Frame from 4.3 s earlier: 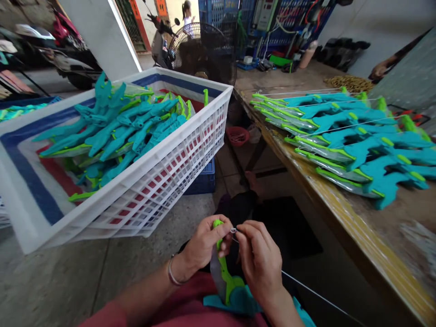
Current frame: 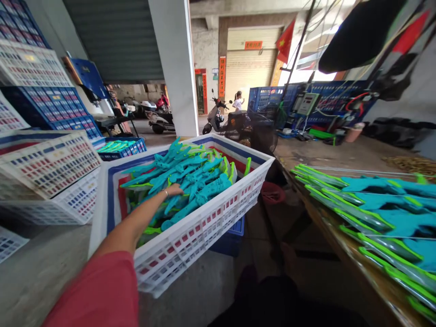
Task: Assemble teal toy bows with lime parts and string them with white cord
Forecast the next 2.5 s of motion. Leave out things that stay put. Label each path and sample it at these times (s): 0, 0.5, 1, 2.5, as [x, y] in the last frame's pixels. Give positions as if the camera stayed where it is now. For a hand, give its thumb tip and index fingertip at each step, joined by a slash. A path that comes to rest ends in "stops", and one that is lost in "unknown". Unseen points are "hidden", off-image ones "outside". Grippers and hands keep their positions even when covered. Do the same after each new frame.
teal toy bow with lime tips: [170, 189] [207, 205] outside outside

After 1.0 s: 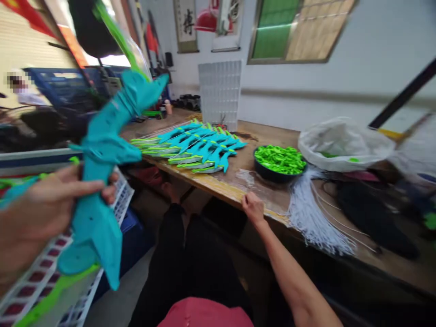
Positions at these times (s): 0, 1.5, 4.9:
teal toy bow with lime tips: [104, 153] [162, 224] [127, 231]
left hand: [107, 177]/[111, 177] [166, 229]/[165, 229] [124, 220]/[145, 213]
right hand: [243, 195]/[246, 201] [214, 189]/[216, 186] [211, 186]/[214, 181]

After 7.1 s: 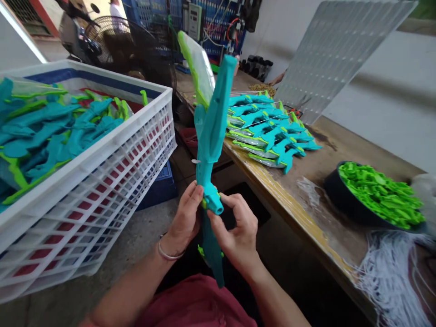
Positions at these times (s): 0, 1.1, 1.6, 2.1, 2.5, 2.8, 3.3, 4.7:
teal toy bow with lime tips: [208, 197] [227, 227] [223, 232] [220, 237] [218, 270] [215, 278] [214, 279] [187, 264]
small lime plastic cap: [204, 203] [225, 230] [222, 233] [218, 237] [217, 273] [214, 284] [214, 286] [189, 270]
white bow cord: hidden hidden hidden hidden [228, 219] [224, 224] [228, 234] [253, 239]
left hand: [203, 186]/[208, 188] [238, 221]/[228, 206] unknown
right hand: [213, 210]/[214, 201] [304, 239]/[301, 241] [353, 258]/[338, 256] unknown

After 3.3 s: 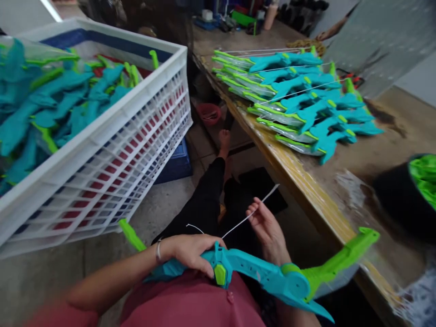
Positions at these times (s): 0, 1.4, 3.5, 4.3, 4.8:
teal toy bow with lime tips: [220, 266] [196, 243] [191, 232] [216, 222] [228, 251]
small lime plastic cap: [220, 273] [197, 250] [191, 239] [215, 227] hidden
white bow cord: [240, 223] [268, 233] [258, 229] [271, 244] [289, 262]
left hand: [217, 284]/[225, 259] [197, 249]/[200, 241] [120, 195]/[111, 180] [138, 170]/[150, 177] [171, 178]/[180, 184]
right hand: [258, 202]/[255, 200] [290, 204]/[286, 208] [277, 198]/[273, 198] unknown

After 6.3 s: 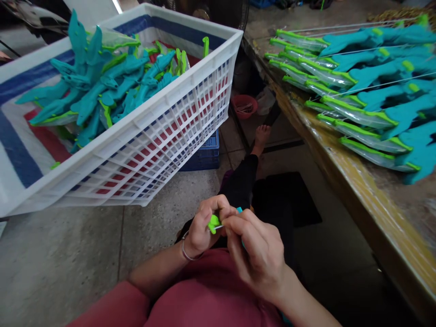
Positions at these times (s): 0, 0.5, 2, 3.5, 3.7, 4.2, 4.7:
teal toy bow with lime tips: [268, 291] [262, 263] [276, 270] [270, 272] [267, 272] [258, 275] [262, 279]
white bow cord: [219, 227] [315, 260] [309, 246] [296, 246] [295, 247] [284, 250] [294, 256]
left hand: [213, 206]/[219, 222] [217, 196]/[240, 197] [230, 198]/[231, 207] [231, 198]/[226, 210] [232, 197]/[228, 210] [229, 196]/[226, 211] [233, 198]/[229, 211]
right hand: [229, 230]/[221, 229] [234, 204]/[231, 205] [236, 199]/[237, 209] [233, 210]/[230, 211] [234, 209]/[232, 212] [237, 210]/[235, 218] [240, 218]/[236, 221]

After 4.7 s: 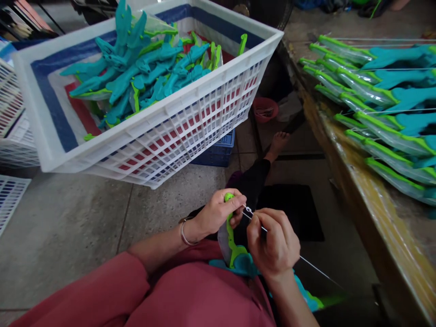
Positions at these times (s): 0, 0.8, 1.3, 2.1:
teal toy bow with lime tips: [268, 274] [276, 277] [281, 289] outside
white bow cord: [305, 260] [310, 261] [328, 282] outside
left hand: [250, 195]/[242, 207] [251, 198]/[240, 209] [255, 198]/[242, 210] [249, 77]/[247, 92]
right hand: [253, 215]/[251, 217] [259, 216]/[256, 221] [265, 226]/[262, 232] [293, 245]/[277, 231]

